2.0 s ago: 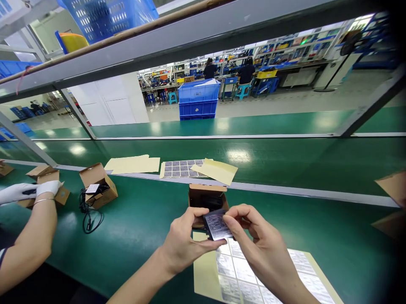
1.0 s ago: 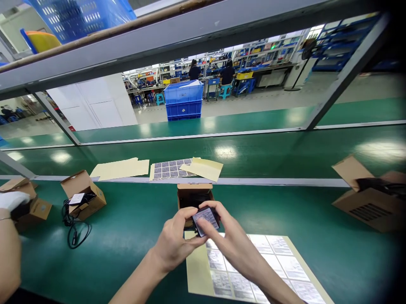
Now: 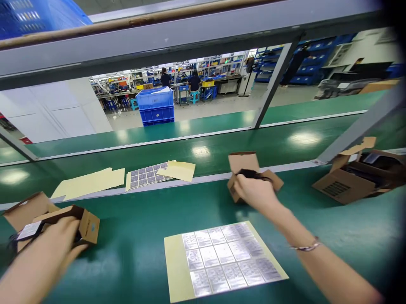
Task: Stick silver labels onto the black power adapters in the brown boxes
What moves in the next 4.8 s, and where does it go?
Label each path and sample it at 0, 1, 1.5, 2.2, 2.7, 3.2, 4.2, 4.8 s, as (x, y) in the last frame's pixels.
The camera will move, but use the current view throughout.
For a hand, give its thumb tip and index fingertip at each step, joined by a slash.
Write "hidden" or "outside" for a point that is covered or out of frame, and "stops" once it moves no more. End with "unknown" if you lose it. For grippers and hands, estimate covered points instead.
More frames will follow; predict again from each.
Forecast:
brown cardboard box: (75, 227) (67, 234) stops
brown cardboard box: (254, 180) (185, 200) stops
black power adapter with cable: (136, 221) (55, 239) stops
black power adapter with cable: (251, 177) (184, 201) (184, 201) (190, 203) (180, 187) (184, 189) (186, 216) (187, 215)
yellow sheet of silver labels: (221, 260) (229, 258) (233, 263) (190, 284) stops
silver label: (135, 220) (54, 239) stops
silver label: hidden (199, 258) (203, 265) (219, 182) (201, 149) (180, 160) (183, 213) (186, 214)
left hand: (104, 239)/(101, 231) (202, 271)/(205, 257) (209, 276)/(208, 257) (185, 199)/(186, 198) (182, 190)/(174, 187) (168, 201)/(173, 188) (192, 230)/(186, 206) (192, 230)/(187, 205)
right hand: (233, 180)/(234, 181) (205, 248)/(202, 249) (212, 259)/(204, 253) (226, 205)/(223, 192) (196, 188)/(199, 159) (183, 183)/(178, 164) (192, 204)/(197, 213) (188, 206)/(191, 197)

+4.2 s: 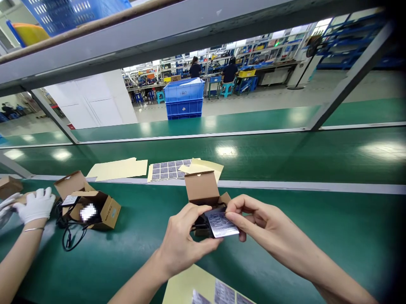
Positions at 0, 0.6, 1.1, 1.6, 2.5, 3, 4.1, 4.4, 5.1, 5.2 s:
brown cardboard box: (206, 198) (206, 198) (206, 198) (138, 193) (120, 194) (120, 194) (120, 194) (120, 194) hidden hidden
brown cardboard box: hidden (310, 234) (310, 234) (310, 234) (310, 234) (310, 234) (310, 234) (310, 234) (306, 232) (275, 227)
black power adapter with cable: (216, 223) (219, 224) (225, 221) (136, 201) (117, 201) (117, 201) (117, 201) (117, 201) hidden hidden
black power adapter with cable: hidden (315, 239) (315, 239) (315, 239) (315, 239) (315, 239) (315, 239) (315, 239) (314, 239) (278, 231)
yellow sheet of silver labels: (203, 291) (203, 291) (203, 291) (224, 300) outside outside outside outside outside (189, 285)
silver label: (221, 224) (221, 224) (227, 221) (136, 200) (115, 200) (115, 200) (115, 200) hidden hidden hidden
silver label: hidden hidden hidden hidden outside outside outside outside (269, 196) (246, 184)
left hand: (219, 239)/(215, 210) (220, 239)/(216, 210) (218, 234)/(218, 210) (133, 207)/(142, 190) (223, 290)/(206, 281) outside/(218, 295) (231, 296)/(213, 292) (231, 295)/(212, 291) (201, 270)/(194, 256) (192, 249)/(189, 231)
right hand: (226, 212)/(230, 222) (219, 212)/(222, 202) (218, 220)/(212, 221) outside/(226, 278) outside/(230, 296) outside outside outside (277, 232)/(276, 207) (245, 220)/(244, 196)

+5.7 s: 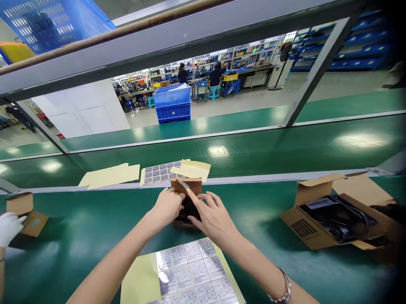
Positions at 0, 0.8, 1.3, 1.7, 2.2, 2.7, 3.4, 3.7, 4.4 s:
brown cardboard box: (188, 205) (183, 215) stops
black power adapter with cable: (189, 209) (179, 208) (185, 205) (182, 191) (180, 189) (189, 218) (188, 225) (188, 226) (202, 216)
silver label: (183, 183) (190, 162) (185, 153) (180, 156) (190, 146) (184, 225) (181, 228) (185, 226) (202, 217)
left hand: (180, 205)/(185, 203) (167, 193)/(169, 195) (188, 201)/(183, 188) (194, 200)/(193, 187) (181, 200)/(183, 177) (190, 233)/(189, 204) (190, 240)/(189, 208) (194, 242)/(190, 210) (197, 225)/(199, 206)
right hand: (194, 210)/(185, 190) (193, 202)/(199, 172) (186, 183)/(194, 157) (192, 190)/(191, 163) (198, 185)/(207, 151) (201, 208)/(206, 216) (198, 213)/(205, 222) (193, 214)/(199, 201) (230, 210)/(220, 210)

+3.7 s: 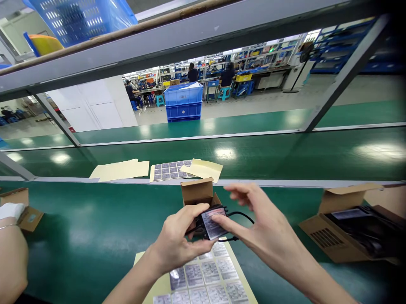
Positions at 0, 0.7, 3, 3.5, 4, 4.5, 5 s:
brown cardboard box: (349, 228) (349, 228) (349, 228) (229, 204) (233, 207) stops
black power adapter with cable: (213, 223) (219, 215) (70, 211) stops
black power adapter with cable: (367, 228) (367, 228) (367, 228) (232, 205) (224, 197) (228, 200) (232, 211)
yellow sheet of silver labels: (195, 277) (195, 277) (233, 291) (222, 276) stops
silver label: (215, 223) (222, 215) hidden (77, 206) stops
silver label: hidden hidden hidden (261, 173) (227, 154) (244, 168) (266, 211)
left hand: (214, 240)/(212, 208) (213, 225)/(215, 206) (230, 285)/(224, 272) (230, 198)/(231, 195) (221, 199)/(210, 194) (225, 212)/(225, 192) (226, 225)/(228, 201)
right hand: (215, 212)/(221, 199) (253, 212)/(239, 211) unknown

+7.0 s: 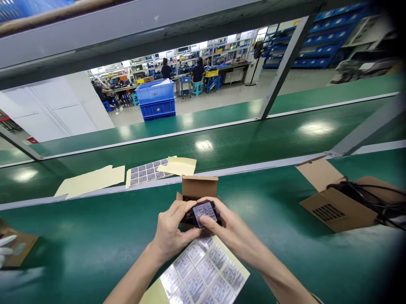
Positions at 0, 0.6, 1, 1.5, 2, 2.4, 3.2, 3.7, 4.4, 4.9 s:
brown cardboard box: (200, 199) (122, 210) (69, 222) stops
brown cardboard box: (343, 201) (338, 194) (208, 184) (177, 187) (177, 187) (177, 187) (177, 187) (177, 187) (181, 189) (181, 189)
black power adapter with cable: (204, 214) (118, 215) (63, 225) stops
black power adapter with cable: (362, 196) (377, 196) (219, 187) (180, 189) (180, 189) (180, 189) (180, 189) (180, 189) (179, 190) (183, 189)
yellow sheet of silver labels: (198, 274) (198, 274) outside (167, 286) (192, 284) (195, 278) (208, 276) (217, 258) stops
silver label: hidden hidden hidden hidden (184, 264) (186, 275) (199, 282) (223, 272) (178, 174) (211, 134)
left hand: (199, 226)/(199, 205) (110, 219)/(121, 206) (113, 276)/(97, 259) (156, 284)/(144, 248) (167, 285)/(170, 267) (185, 272)/(185, 267) (195, 272)/(199, 269) (190, 223)/(186, 228) (175, 173)/(172, 172) (177, 172)/(181, 177)
right hand: (201, 216)/(195, 208) (323, 188)/(327, 197) (192, 185)/(193, 188) (157, 238)/(153, 221) (182, 267)/(177, 257) (191, 270)/(187, 267) (210, 276)/(201, 275) (238, 272)/(238, 281) (194, 199)/(184, 182) (209, 156)/(212, 139)

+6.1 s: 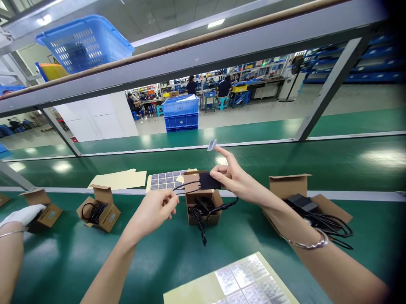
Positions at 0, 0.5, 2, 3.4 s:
brown cardboard box: (203, 203) (203, 203) (203, 203) (184, 205)
black power adapter with cable: (209, 181) (198, 194) (213, 218) (188, 206)
silver label: (212, 145) (227, 177) (216, 218) (188, 205)
left hand: (181, 197)/(181, 201) (197, 207)/(196, 186) (210, 228)/(210, 205) (183, 213)/(188, 203)
right hand: (212, 170)/(213, 146) (236, 171)/(238, 174) (217, 208)/(224, 207) (194, 221)/(189, 206)

